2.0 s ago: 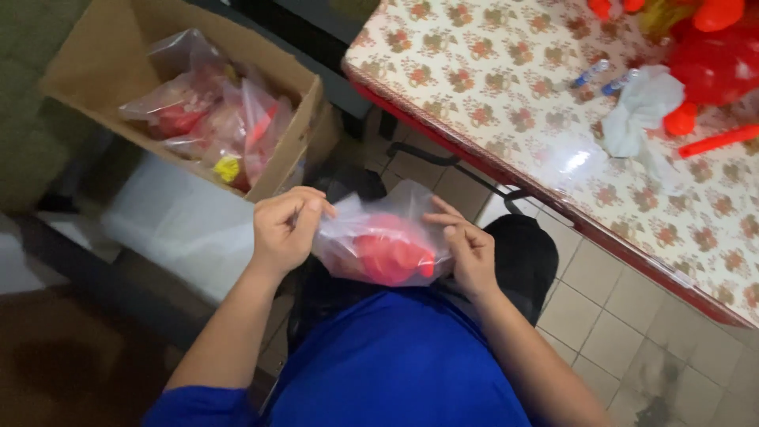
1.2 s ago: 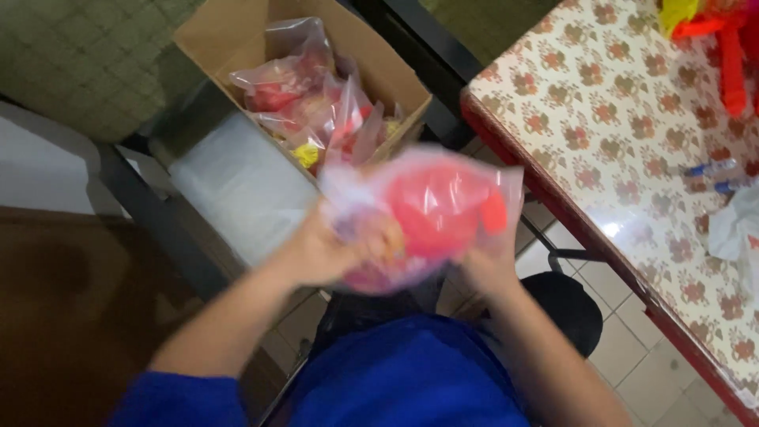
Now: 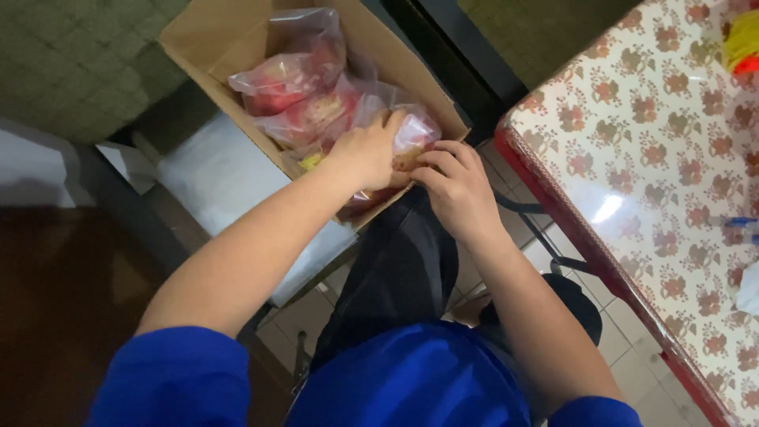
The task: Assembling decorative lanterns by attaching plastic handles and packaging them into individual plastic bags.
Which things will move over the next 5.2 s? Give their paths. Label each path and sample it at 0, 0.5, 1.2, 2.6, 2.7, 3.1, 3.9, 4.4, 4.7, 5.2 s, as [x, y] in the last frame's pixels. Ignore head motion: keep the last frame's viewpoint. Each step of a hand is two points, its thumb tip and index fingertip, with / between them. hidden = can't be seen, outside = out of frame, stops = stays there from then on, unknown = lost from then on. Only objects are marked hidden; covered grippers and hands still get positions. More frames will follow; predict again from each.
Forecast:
red lantern in clear plastic bag: [394, 152] [378, 162] [375, 154] stops
small red lantern with pink roof: hidden hidden hidden outside outside [756, 120] [683, 178] [653, 173] [687, 120] [724, 149]
orange plastic lantern handle: hidden hidden hidden outside outside outside outside [697, 155] [721, 267] [623, 317]
left hand: [393, 165]/[403, 114] [420, 150]/[405, 120] [382, 128]/[364, 68] outside outside outside/[757, 93] [718, 211]/[678, 147] [621, 207]/[683, 145] [638, 140]/[725, 107] [649, 286]/[646, 275]
right hand: [414, 171]/[415, 175] [434, 187]/[420, 169] outside [699, 281]/[713, 262] [700, 281]/[714, 263] [689, 282]/[700, 266] [691, 269]/[697, 256] [687, 197]/[698, 195] [724, 282]/[722, 270] [623, 340]/[605, 314]

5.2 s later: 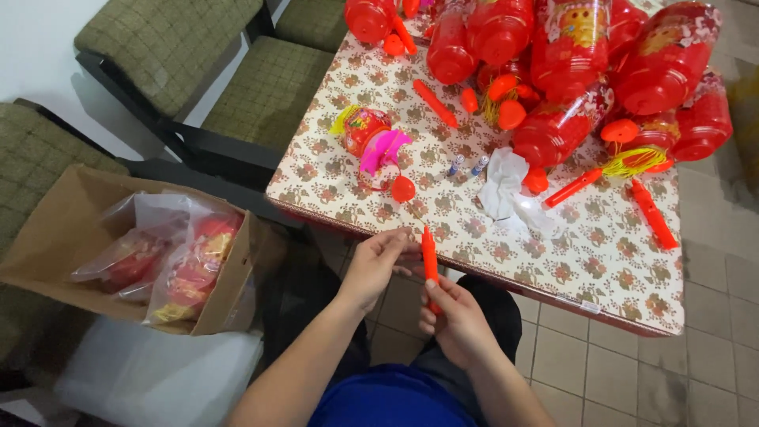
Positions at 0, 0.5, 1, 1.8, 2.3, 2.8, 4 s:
orange plastic lantern handle: [431, 268] [423, 271] [419, 272] [423, 264] [415, 263] [412, 267] [494, 226]
left hand: [406, 236]/[415, 230] [406, 233]/[426, 229] [405, 229]/[413, 231] [412, 233]/[410, 234] [414, 240]/[407, 234] [414, 238]/[405, 232] [431, 202]/[415, 222]
right hand: [428, 283]/[415, 274] [432, 268]/[408, 277] [434, 269]/[410, 283] [420, 276]/[422, 268] [413, 279]/[414, 275] [410, 277]/[408, 278] [490, 235]/[490, 223]

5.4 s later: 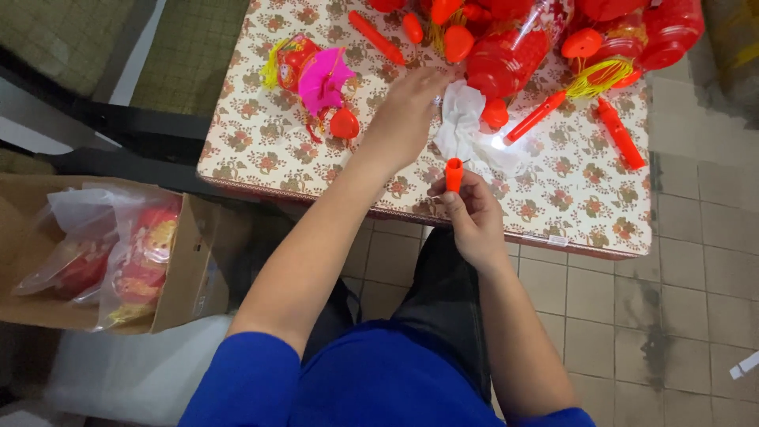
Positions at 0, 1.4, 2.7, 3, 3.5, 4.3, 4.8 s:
orange plastic lantern handle: [453, 179] [389, 239] [375, 222] [373, 218] [372, 219] stops
left hand: [431, 105]/[451, 72] [374, 183]/[350, 179] [367, 192]/[361, 184] [366, 194]/[369, 185] [360, 200]/[372, 189] [355, 201]/[367, 187] [355, 204]/[365, 194]
right hand: [448, 192]/[445, 177] [381, 255]/[383, 235] [369, 237]/[381, 220] [375, 238]/[373, 226] [384, 234]/[372, 242] [377, 239]/[378, 248] [374, 240]/[372, 245]

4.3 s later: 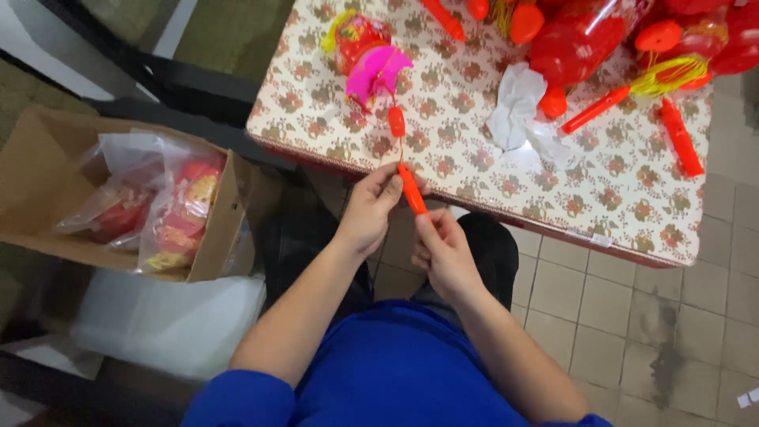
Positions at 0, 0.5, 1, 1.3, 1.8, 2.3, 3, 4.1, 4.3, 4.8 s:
small red lantern with pink roof: [369, 55] [369, 55] [369, 55] [369, 55] [369, 55] [369, 55] [381, 111] [301, 170] [294, 173] [295, 180]
orange plastic lantern handle: [413, 193] [412, 196] [415, 201] [413, 205] [419, 206] [419, 222] [424, 270] [400, 285] stops
left hand: [405, 174]/[416, 162] [403, 177]/[413, 168] [405, 178]/[412, 170] [404, 178]/[413, 171] [415, 179]/[422, 175] [419, 190]/[424, 182] [340, 164]/[403, 168] [274, 181]/[344, 162] [267, 184]/[337, 166] [274, 186]/[340, 172]
right hand: [420, 216]/[420, 225] [417, 216]/[413, 221] [411, 221]/[406, 216] [425, 208]/[402, 223] [426, 210]/[405, 222] [422, 216]/[404, 221] [422, 262]/[410, 276] [397, 279]/[387, 287] stops

